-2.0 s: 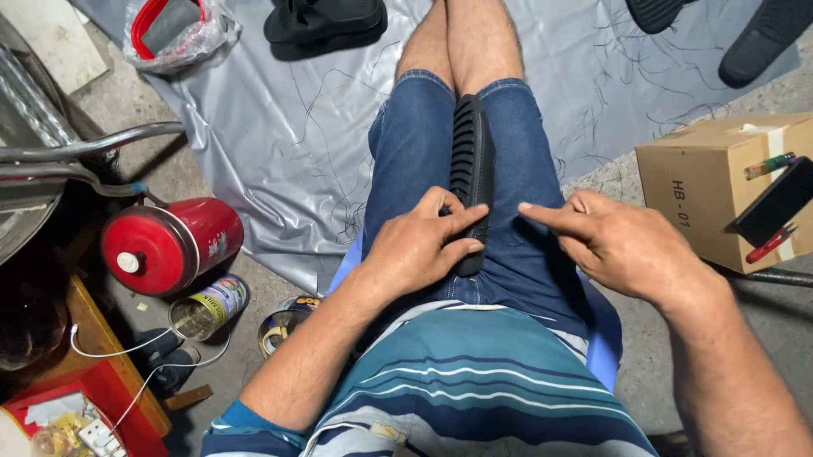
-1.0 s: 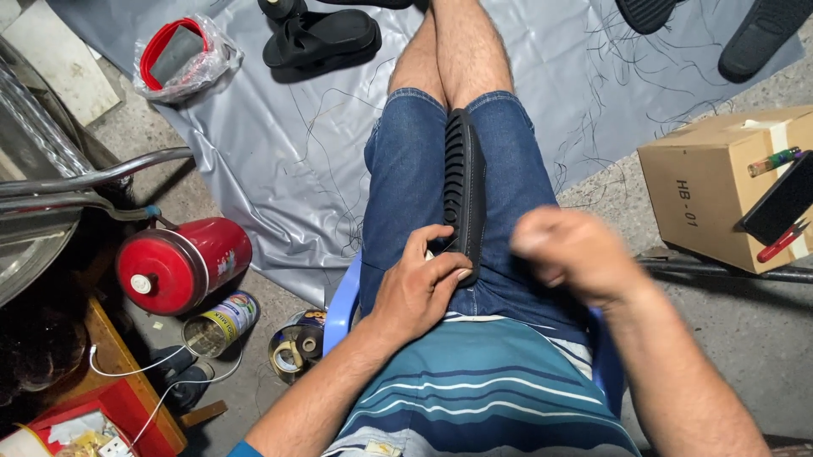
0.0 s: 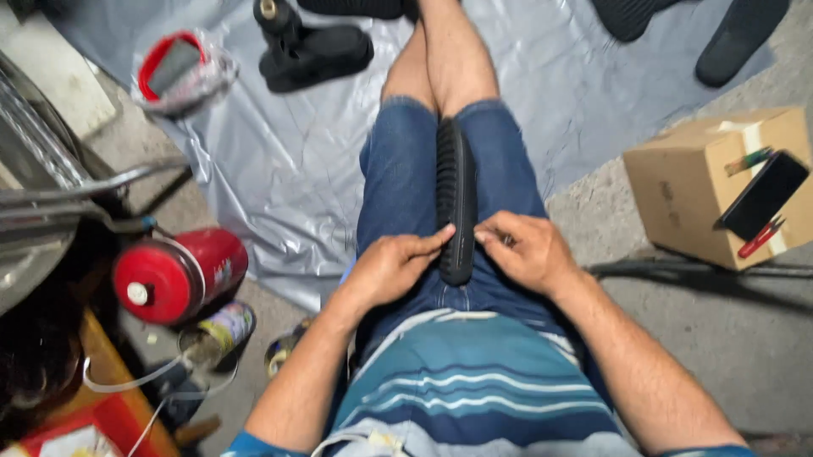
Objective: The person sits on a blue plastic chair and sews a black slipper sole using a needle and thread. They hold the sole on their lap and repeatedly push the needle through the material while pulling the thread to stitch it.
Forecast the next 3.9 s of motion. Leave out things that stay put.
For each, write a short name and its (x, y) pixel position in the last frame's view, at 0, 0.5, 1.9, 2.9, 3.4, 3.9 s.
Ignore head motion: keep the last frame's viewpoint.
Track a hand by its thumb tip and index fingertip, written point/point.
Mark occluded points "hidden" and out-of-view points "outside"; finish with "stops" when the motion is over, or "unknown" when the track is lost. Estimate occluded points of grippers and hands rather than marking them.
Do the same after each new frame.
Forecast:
black ribbed slipper sole: (455, 201) (456, 214) (436, 238) (440, 224) (441, 222) (441, 211)
sewing awl needle: (498, 236) (500, 261) (464, 283) hidden hidden (452, 268)
left hand: (440, 259)/(451, 239) (460, 283)/(434, 214) (426, 318)/(419, 284) (436, 300)/(425, 281) (442, 296)/(434, 281) (442, 297)/(431, 274)
right hand: (482, 239)/(480, 233) (481, 266)/(477, 259) (508, 304)/(469, 278) (486, 289)/(457, 273) (477, 289)/(455, 271) (468, 280)/(454, 264)

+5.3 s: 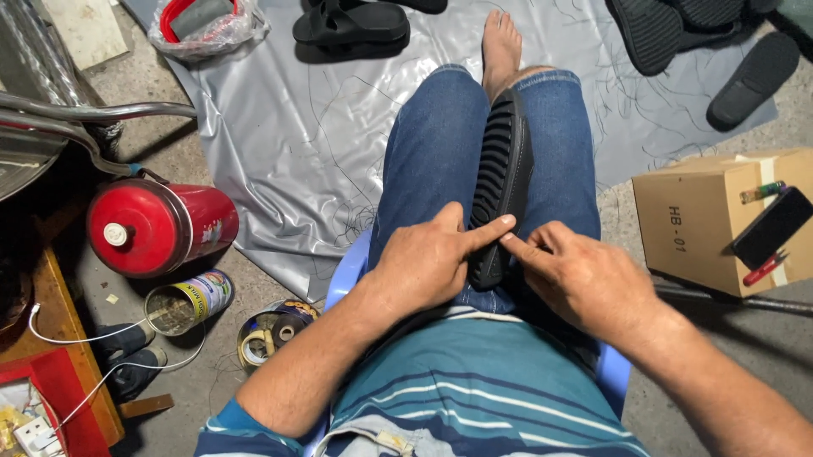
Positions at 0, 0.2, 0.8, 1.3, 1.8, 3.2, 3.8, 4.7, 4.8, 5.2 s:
sewing awl needle: hidden hidden (553, 233) (553, 250) (533, 254) (504, 235) (505, 236) (507, 236) (511, 239) hidden
left hand: (456, 254)/(506, 220) (455, 254)/(503, 220) (500, 243)/(504, 240) (487, 263)/(493, 258) (459, 252)/(469, 232) (494, 263)/(486, 233) (491, 258)/(486, 236) (491, 256)/(496, 238) (470, 257)/(475, 243) (483, 250)/(494, 244)
right hand: (536, 277)/(503, 239) (591, 278)/(561, 226) (535, 268)/(546, 204) (532, 260)/(524, 254) (535, 267)/(530, 234) (546, 258)/(510, 233) (548, 260)/(509, 231) (524, 245)/(514, 231) (528, 249)/(517, 230) (532, 257)/(514, 230)

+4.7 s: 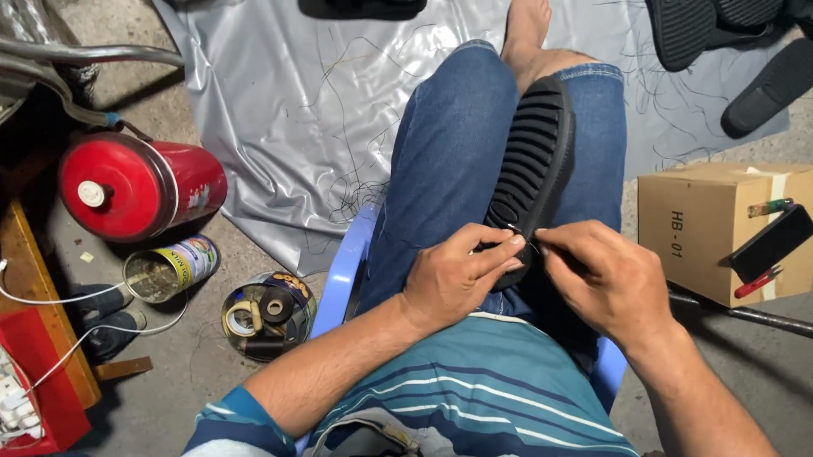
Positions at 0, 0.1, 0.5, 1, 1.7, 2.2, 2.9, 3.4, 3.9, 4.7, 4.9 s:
black ribbed slipper sole: (532, 178) (529, 182) (533, 179) (536, 184) (545, 190) (541, 191) (544, 192) (544, 192) (540, 192) (533, 187) (531, 182)
sewing awl needle: (528, 239) (533, 243) hidden hidden (576, 256) (580, 249) (585, 238) (584, 249) (539, 234) hidden hidden
black sewing thread: hidden (508, 242) hidden hidden (547, 241) (545, 279) (505, 309) hidden hidden hidden hidden
left hand: (511, 259)/(520, 241) (486, 257)/(493, 243) (507, 256)/(518, 249) (487, 240)/(547, 217) (537, 243)/(545, 232) (511, 265)/(524, 263) (510, 331)/(536, 324) (473, 222)/(499, 208) (518, 265)/(521, 220) (521, 259)/(524, 234) (519, 257)/(523, 235)
right hand: (545, 250)/(537, 235) (550, 254)/(540, 233) (552, 262)/(537, 234) (577, 280)/(554, 232) (560, 265)/(551, 246) (647, 248)/(633, 246) (558, 232)/(552, 223) (566, 265)/(561, 228) (583, 262)/(551, 230) (568, 263)/(541, 225) (562, 255)/(540, 224)

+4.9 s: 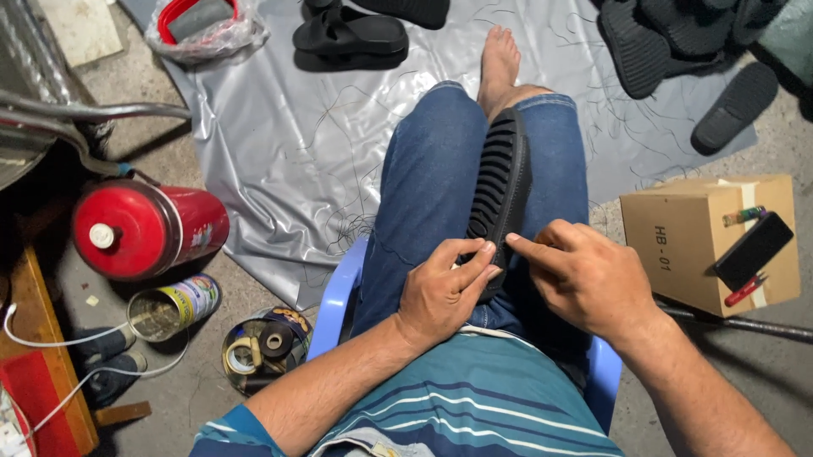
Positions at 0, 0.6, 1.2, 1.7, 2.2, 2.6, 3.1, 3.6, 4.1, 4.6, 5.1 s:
sewing awl needle: hidden (498, 245) (504, 240) hidden hidden hidden hidden hidden hidden hidden (554, 266)
black sewing thread: hidden hidden (482, 234) (477, 234) (472, 234) (482, 237) (481, 232) (483, 236) (514, 237) (546, 239) (515, 252)
left hand: (493, 268)/(494, 246) (478, 268)/(483, 249) (469, 245)/(478, 219) (478, 261)/(496, 235) (420, 241)/(426, 233) (445, 287)/(457, 285) (411, 290)/(418, 285) (470, 240)/(477, 218) (462, 251)/(516, 226) (530, 267)/(536, 220) (494, 250)/(502, 240)
right hand: (534, 265)/(510, 237) (514, 257)/(505, 238) (524, 261)/(506, 239) (522, 260)/(505, 238) (519, 262)/(507, 242) (516, 259)/(507, 239) (518, 258)/(510, 240) (518, 260)/(510, 240) (547, 282)/(518, 246) (611, 279)/(570, 229) (531, 266)/(524, 263)

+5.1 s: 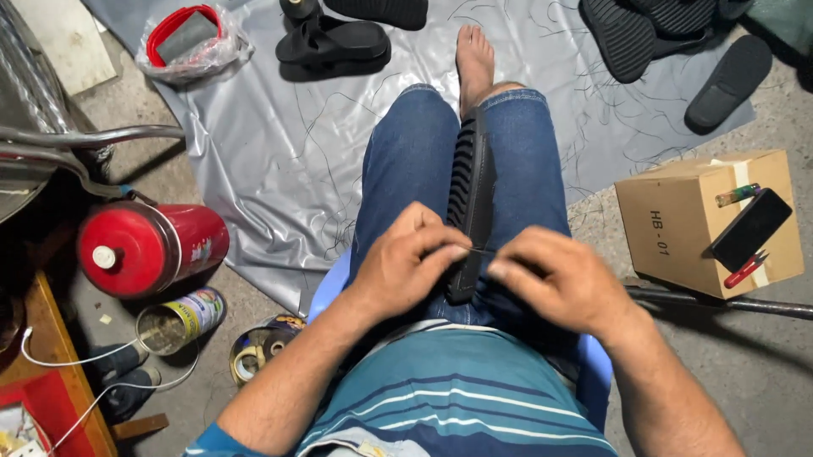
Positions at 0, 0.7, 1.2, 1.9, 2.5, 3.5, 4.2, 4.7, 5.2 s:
sewing awl needle: (521, 263) (513, 250) (507, 241) (512, 246) (478, 237) hidden (472, 228) hidden hidden
left hand: (462, 250)/(469, 240) (438, 280)/(460, 248) (429, 318)/(450, 324) (349, 214)/(367, 221) (465, 266)/(457, 231) (464, 266)/(462, 239) (459, 262)/(462, 239) (439, 266)/(449, 259) (444, 253)/(478, 209)
right hand: (498, 264)/(492, 261) (708, 190)/(698, 190) (487, 234)/(481, 229) (514, 269)/(504, 232) (517, 254)/(485, 235) (517, 255)/(483, 236) (490, 243)/(480, 231) (496, 248)/(479, 231) (503, 253)/(483, 234)

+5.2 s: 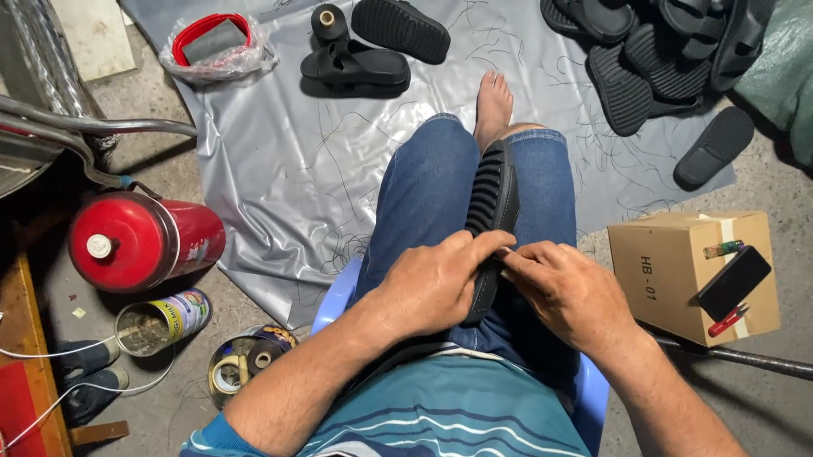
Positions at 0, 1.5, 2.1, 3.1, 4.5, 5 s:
sewing awl needle: hidden hidden (579, 260) (531, 244) hidden (496, 248)
left hand: (468, 271)/(506, 232) (485, 276)/(487, 268) (460, 274)/(475, 245) (381, 217)/(389, 233) (487, 273)/(488, 254) (485, 273)/(488, 252)
right hand: (519, 278)/(502, 257) (520, 277)/(516, 277) (561, 262)/(569, 230) (533, 267)/(521, 236) (529, 273)/(503, 252) (509, 260)/(504, 250)

